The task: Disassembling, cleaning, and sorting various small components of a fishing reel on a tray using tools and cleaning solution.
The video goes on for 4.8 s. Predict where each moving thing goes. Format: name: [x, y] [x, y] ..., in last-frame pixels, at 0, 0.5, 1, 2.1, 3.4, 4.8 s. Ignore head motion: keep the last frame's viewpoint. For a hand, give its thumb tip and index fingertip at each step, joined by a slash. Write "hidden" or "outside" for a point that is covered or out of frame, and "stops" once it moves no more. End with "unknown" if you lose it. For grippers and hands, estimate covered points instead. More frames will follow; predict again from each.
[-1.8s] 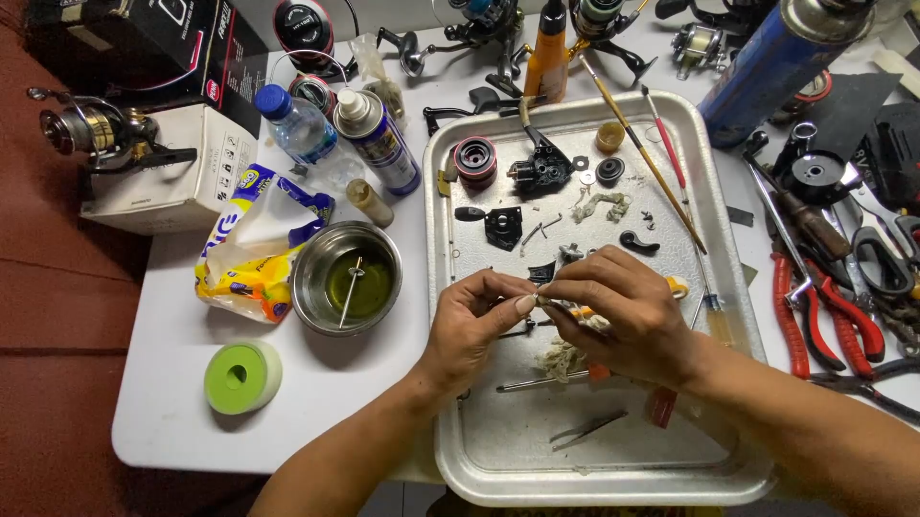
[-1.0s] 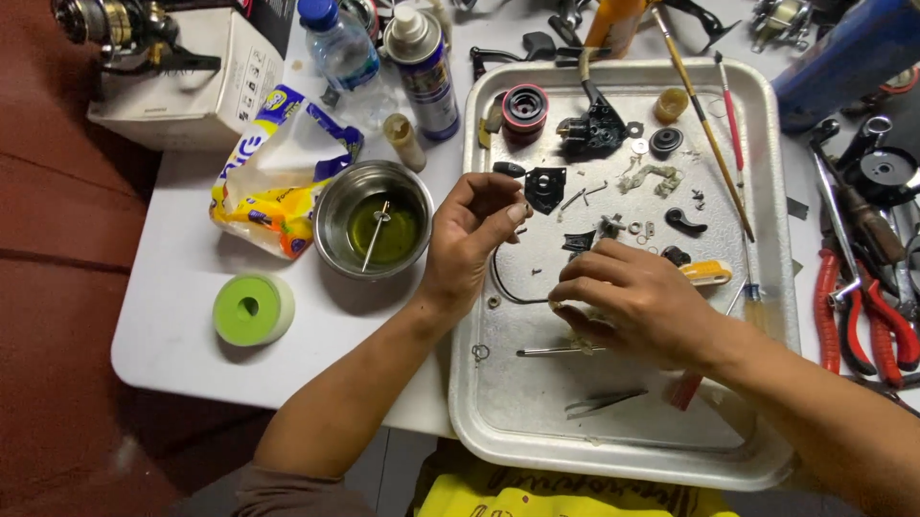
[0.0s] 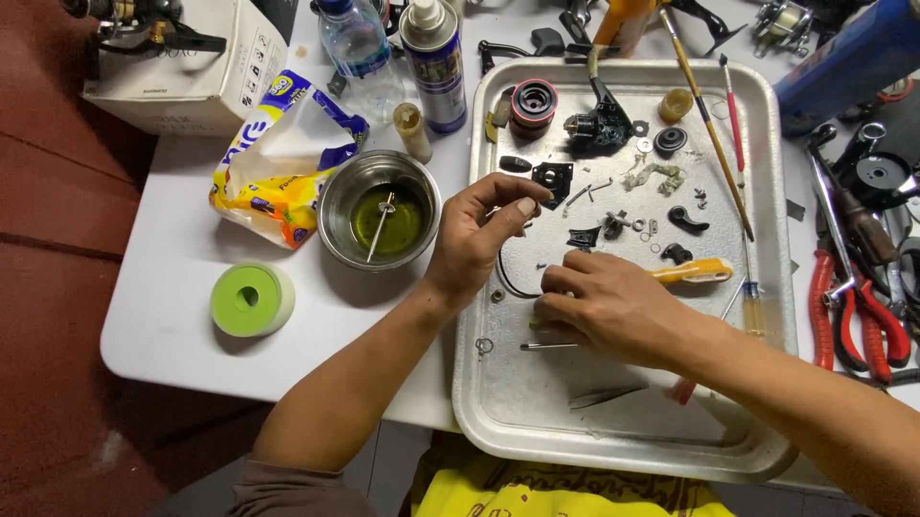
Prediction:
dirty white cleaning rag: [587, 329] [585, 328] [612, 313] hidden [621, 290] [701, 304]
small metal ring bearing: [533, 210] [544, 219] [580, 255] [541, 212] hidden [595, 251]
left hand: [531, 201]/[545, 190] [541, 210]/[553, 196] [566, 246]/[573, 210] [536, 204]/[537, 187] [595, 286]/[603, 274] [591, 266]/[591, 244]
right hand: [543, 321]/[548, 311] [572, 301]/[574, 289] [585, 269]/[588, 237] [521, 324]/[528, 312] [607, 294]/[603, 272] [679, 336]/[662, 285]

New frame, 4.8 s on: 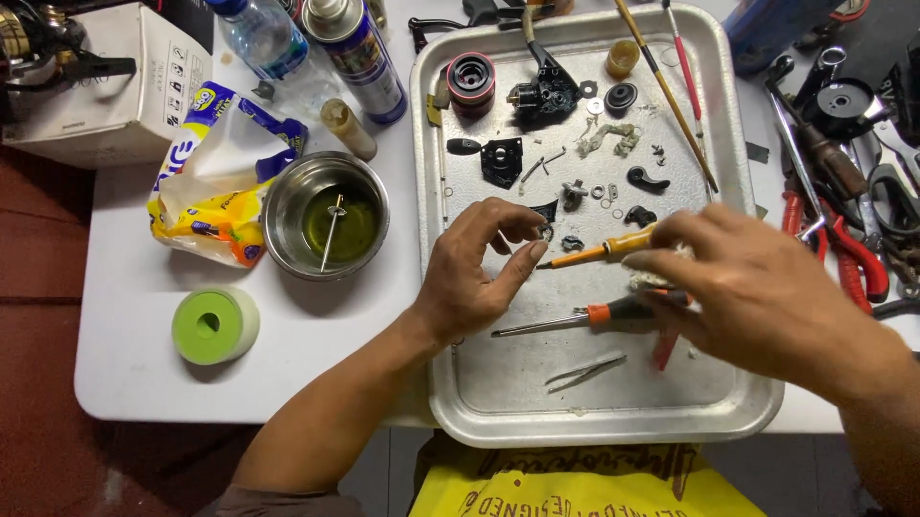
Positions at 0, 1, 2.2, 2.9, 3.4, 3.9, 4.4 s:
dirty white cleaning rag: [654, 276] [643, 278] [662, 273] [519, 293] [549, 251] [519, 221] [508, 198]
small metal ring bearing: [546, 233] hidden [491, 317] stops
left hand: [543, 249]/[540, 226] [494, 210]/[502, 205] [513, 219]/[510, 201] [525, 254]/[520, 245] [538, 248]/[549, 219] [501, 225]/[505, 222] [495, 196]/[498, 188]
right hand: [648, 305]/[625, 256] [493, 327]/[495, 322] [674, 286]/[677, 276] [558, 287]/[545, 234] [557, 251]/[554, 239] [573, 223]/[569, 204] [543, 262]/[529, 244]

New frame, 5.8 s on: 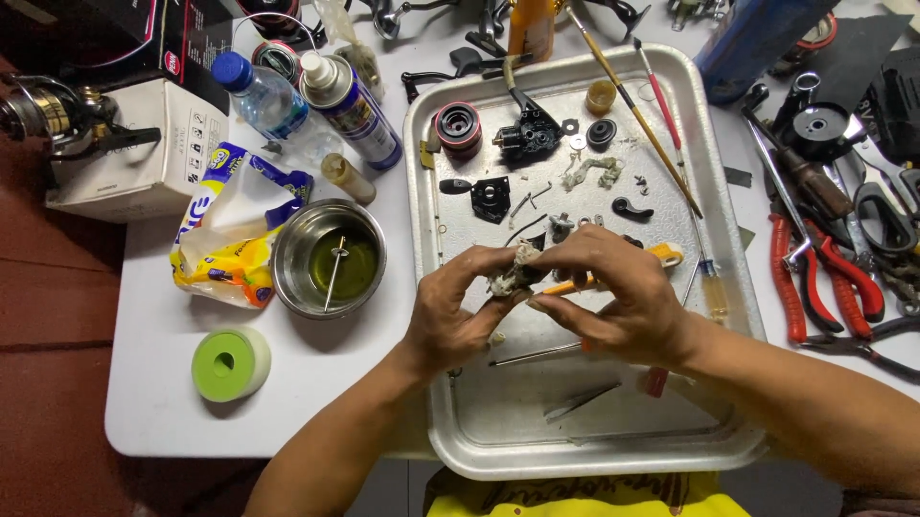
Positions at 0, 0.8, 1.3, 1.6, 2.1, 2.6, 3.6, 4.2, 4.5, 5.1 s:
dirty white cleaning rag: [515, 273] [515, 270] [549, 258] [543, 275] [536, 283] [531, 300] [528, 302] [526, 303] [532, 307] [550, 318]
curved black bail wire: [520, 230] [476, 354] [497, 325] [489, 334] [488, 326] [489, 354] [482, 348] [478, 352] [480, 359] [473, 366]
left hand: [524, 292]/[518, 249] [518, 288]/[507, 239] [495, 269]/[508, 254] [515, 289]/[515, 258] [516, 283]/[517, 268] [529, 296]/[528, 282] [523, 297]/[525, 283] [524, 298]/[529, 285] [527, 300]/[530, 289] [517, 308]/[538, 303]
right hand: [538, 297]/[533, 268] [539, 294]/[531, 271] [558, 264]/[560, 233] [542, 291]/[532, 257] [542, 293]/[530, 267] [548, 295]/[527, 306] [539, 298]/[528, 300] [540, 299]/[526, 301] [546, 298]/[534, 305] [546, 292]/[541, 297]

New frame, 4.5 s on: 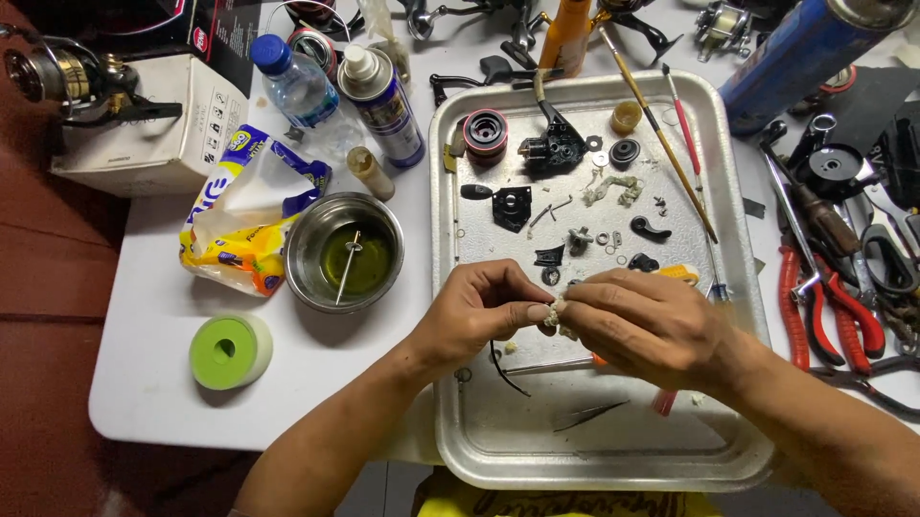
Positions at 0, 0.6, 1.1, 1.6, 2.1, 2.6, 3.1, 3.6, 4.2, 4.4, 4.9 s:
dirty white cleaning rag: [558, 317] [572, 330] [555, 331] [563, 337] [597, 369] [563, 335] [547, 378] [607, 287] [570, 319] [556, 318] [560, 332]
curved black bail wire: [497, 365] [490, 372] [483, 379] [483, 342] [484, 301] [506, 375] [453, 390] [480, 365] [494, 380] [507, 376] [510, 375]
left hand: [549, 310]/[552, 299] [542, 317]/[564, 314] [543, 324]/[542, 320] [544, 331]/[539, 331] [573, 359]/[538, 385] [548, 332]/[541, 328] [545, 347]/[544, 321] [511, 302]/[522, 268] [528, 305]/[533, 277] [540, 305]/[538, 281] [549, 332]/[541, 325]
right hand: [573, 310]/[560, 315] [571, 303]/[564, 308] [563, 329]/[554, 341] [568, 336]/[570, 331] [581, 344]/[586, 347] [567, 335]/[570, 346] [560, 396]/[558, 394] [614, 272]/[603, 253] [568, 344]/[564, 299] [571, 315]/[555, 312] [570, 330]/[571, 336]

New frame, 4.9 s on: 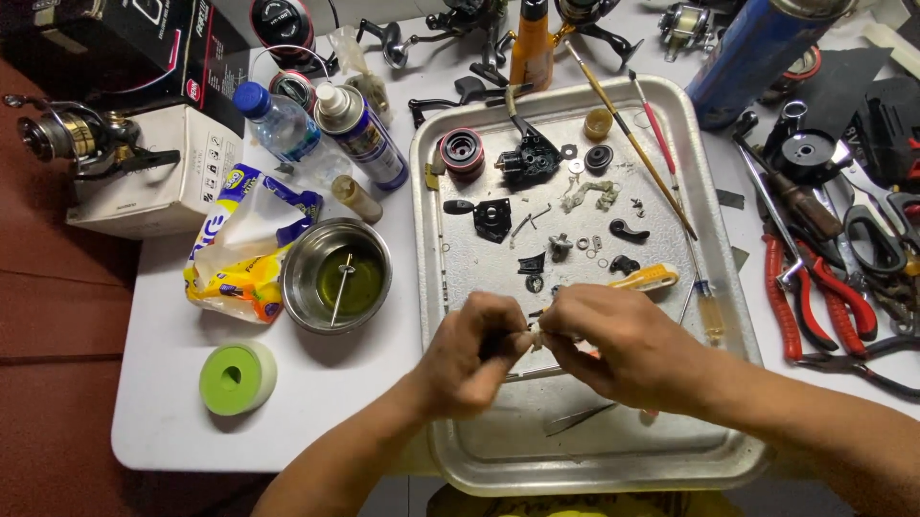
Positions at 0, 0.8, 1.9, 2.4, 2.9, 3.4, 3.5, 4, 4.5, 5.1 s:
dirty white cleaning rag: [538, 337] [534, 326] [572, 268] [579, 279] [586, 290] [578, 279] [578, 283] [575, 293] [565, 287] [552, 321]
curved black bail wire: [491, 382] [494, 380] [512, 319] [501, 383] [497, 351] [534, 307] [538, 311] [530, 330] [554, 323] [550, 302]
left hand: [527, 338]/[517, 332] [522, 330]/[505, 321] [530, 335]/[526, 288] [516, 327]/[499, 312] [512, 313]/[542, 325] [524, 323]/[539, 350] [525, 330]/[518, 342] [523, 326]/[520, 294] [550, 328]/[529, 329] [552, 354]/[541, 349]
right hand: [547, 334]/[548, 340] [548, 332]/[546, 324] [583, 282]/[564, 251] [545, 344]/[515, 313] [570, 309]/[561, 274] [572, 301]/[552, 281] [572, 309]/[549, 284] [572, 301]/[552, 301] [555, 296]/[549, 296] [560, 325]/[537, 316]

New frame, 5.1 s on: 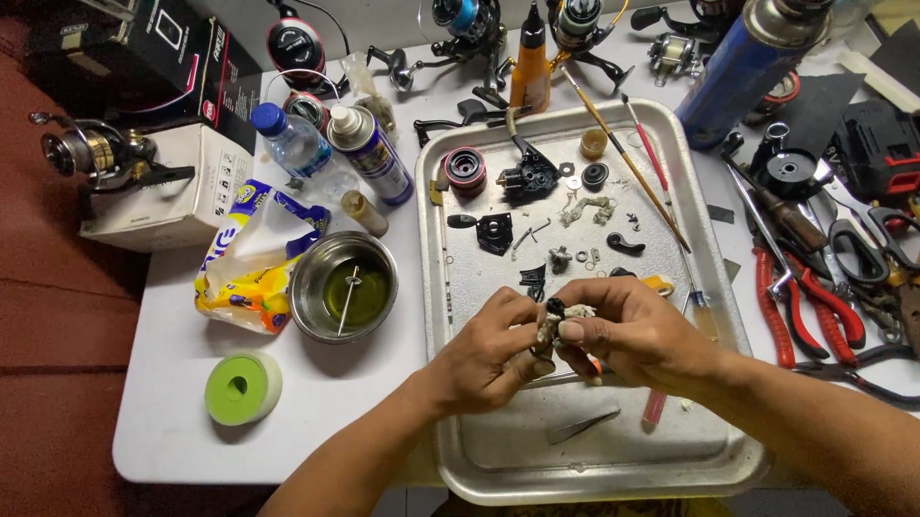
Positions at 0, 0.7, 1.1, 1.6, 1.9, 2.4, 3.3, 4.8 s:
dirty white cleaning rag: [555, 329] [560, 296] [555, 283] [598, 275] [625, 270] [588, 399] [591, 299] [554, 326]
curved black bail wire: [552, 310] [533, 310] [534, 318] [539, 319] [532, 326] [553, 368] [513, 294] [509, 239]
left hand: [555, 360]/[544, 357] [533, 324]/[493, 343] [536, 329]/[497, 344] [526, 331]/[494, 344] [513, 336]/[487, 354] [537, 349]/[498, 366] [496, 291]/[483, 346] [512, 293]/[523, 295]
right hand: [562, 332]/[540, 324] [565, 298]/[542, 272] [577, 293]/[537, 280] [600, 294]/[565, 284] [620, 282]/[601, 240] [585, 428]/[613, 419] [573, 324]/[562, 283] [553, 324]/[531, 315]

